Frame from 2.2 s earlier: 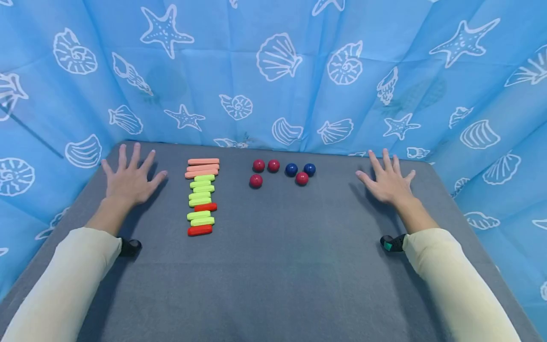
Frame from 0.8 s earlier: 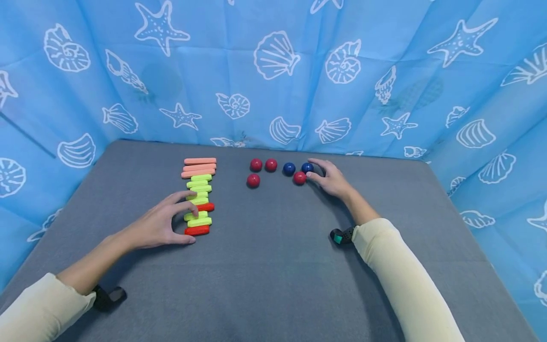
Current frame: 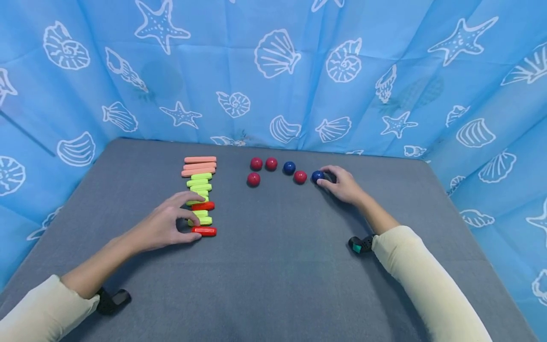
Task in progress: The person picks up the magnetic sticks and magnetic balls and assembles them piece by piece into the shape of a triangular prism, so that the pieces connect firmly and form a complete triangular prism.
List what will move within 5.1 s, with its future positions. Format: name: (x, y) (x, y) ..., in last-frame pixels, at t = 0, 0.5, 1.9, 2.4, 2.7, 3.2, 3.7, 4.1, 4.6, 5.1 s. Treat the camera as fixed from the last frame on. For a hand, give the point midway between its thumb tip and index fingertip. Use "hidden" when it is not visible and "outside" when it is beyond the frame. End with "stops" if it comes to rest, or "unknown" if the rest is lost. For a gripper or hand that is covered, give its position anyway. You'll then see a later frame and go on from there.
red magnetic stick: (203, 231) (239, 214) (281, 214) (281, 213) (281, 213) (281, 213) (281, 213) (282, 213) (289, 210) (289, 209)
blue magnetic ball: (318, 177) (321, 196) (299, 215) (299, 214) (299, 215) (300, 214) (299, 214) (299, 216) (303, 221) (301, 222)
red magnetic ball: (254, 180) (254, 180) (254, 180) (254, 180) (254, 183) (254, 202) (263, 210) (265, 208) (277, 198) (278, 197)
left hand: (205, 232) (239, 216) (282, 213) (261, 178) (260, 184) (260, 202) (270, 210) (268, 208) (223, 215) (200, 226)
right hand: (325, 176) (328, 195) (303, 214) (303, 214) (303, 214) (303, 214) (302, 213) (304, 215) (307, 221) (306, 222)

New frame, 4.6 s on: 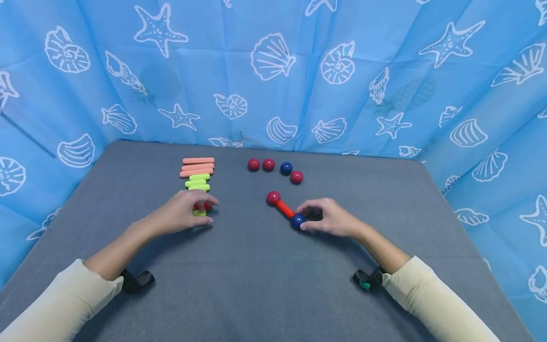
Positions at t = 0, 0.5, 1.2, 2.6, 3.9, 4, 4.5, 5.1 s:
yellow-green magnetic stick: hidden (198, 221) (237, 224) (279, 224) stops
yellow-green magnetic stick: (199, 213) (199, 213) hidden hidden (239, 207) (249, 205) (270, 198) (269, 202)
left hand: (221, 214) (198, 226) (239, 228) (237, 210) (239, 212) (248, 210) (271, 203) (269, 190)

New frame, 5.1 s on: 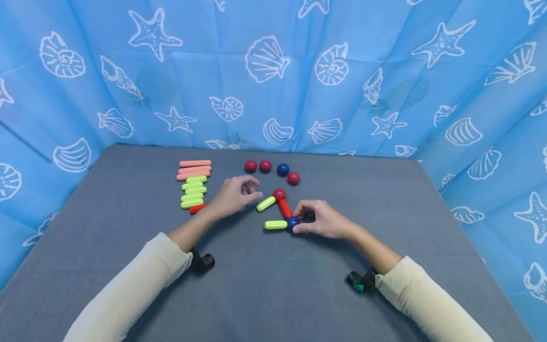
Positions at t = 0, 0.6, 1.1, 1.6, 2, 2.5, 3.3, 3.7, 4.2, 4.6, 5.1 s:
red magnetic ball: (250, 166) (250, 166) (249, 180) (245, 211) (253, 223) (257, 223) stops
left hand: (266, 191) (257, 162) (257, 175) (255, 204) (262, 216) (267, 217) (264, 215) (262, 211) stops
right hand: (298, 223) (298, 224) (299, 224) (298, 224) (299, 224) (298, 224) (292, 207) (283, 193) (282, 192) (280, 194) (286, 198)

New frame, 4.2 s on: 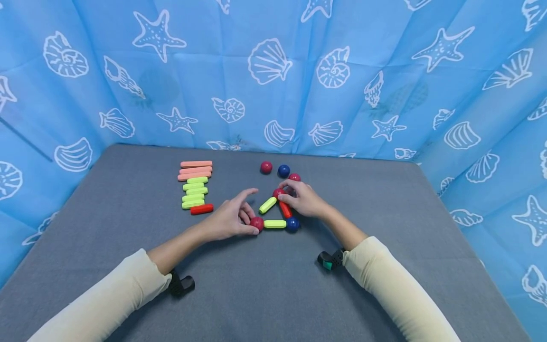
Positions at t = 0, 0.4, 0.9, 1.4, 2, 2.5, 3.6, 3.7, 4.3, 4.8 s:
red magnetic stick: (202, 209) (202, 209) (202, 209) (202, 209) (202, 209) (205, 210) (279, 185) stops
left hand: (264, 210) (265, 209) (266, 210) (265, 212) (216, 202) (209, 209) (284, 186) (285, 187) (231, 191) (197, 204)
right hand: (283, 193) (281, 195) (287, 199) (293, 219) stops

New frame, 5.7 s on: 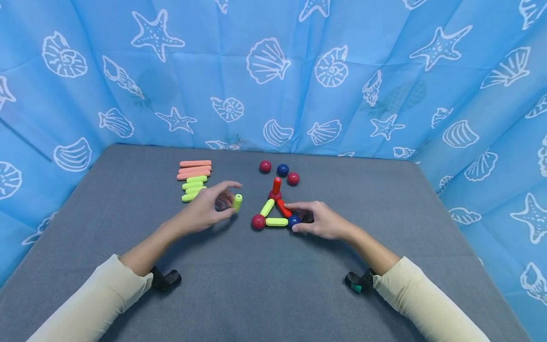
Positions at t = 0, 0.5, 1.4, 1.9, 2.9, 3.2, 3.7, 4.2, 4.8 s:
yellow-green magnetic stick: (237, 202) (260, 214) stops
red magnetic ball: (293, 179) (293, 179) (293, 179) (293, 172) (279, 175) stops
blue magnetic ball: (283, 170) (283, 170) (283, 170) (283, 170) (283, 170) (283, 168) (287, 163) (278, 174) (260, 203)
left hand: (243, 200) (266, 212) (264, 223) stops
right hand: (293, 218) (294, 218) (299, 177) (296, 169) (293, 162) (290, 165) (294, 159) (286, 170) (266, 202)

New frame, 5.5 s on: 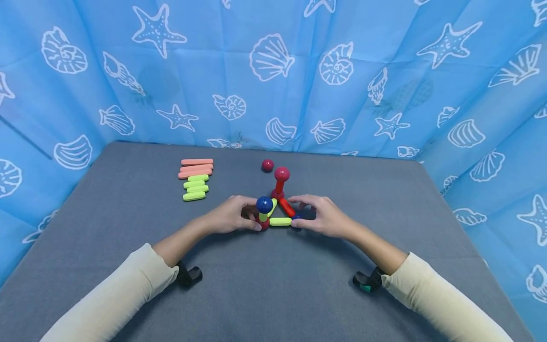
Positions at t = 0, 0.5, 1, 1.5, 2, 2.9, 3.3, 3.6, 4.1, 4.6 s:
long pink magnetic stick: (195, 173) (195, 173) (195, 173) (197, 172) (209, 160) (263, 191) (274, 191) stops
left hand: (270, 220) (260, 210) (189, 166) (190, 174) (205, 149) (266, 178) (279, 178) (278, 180) (215, 181) (197, 194)

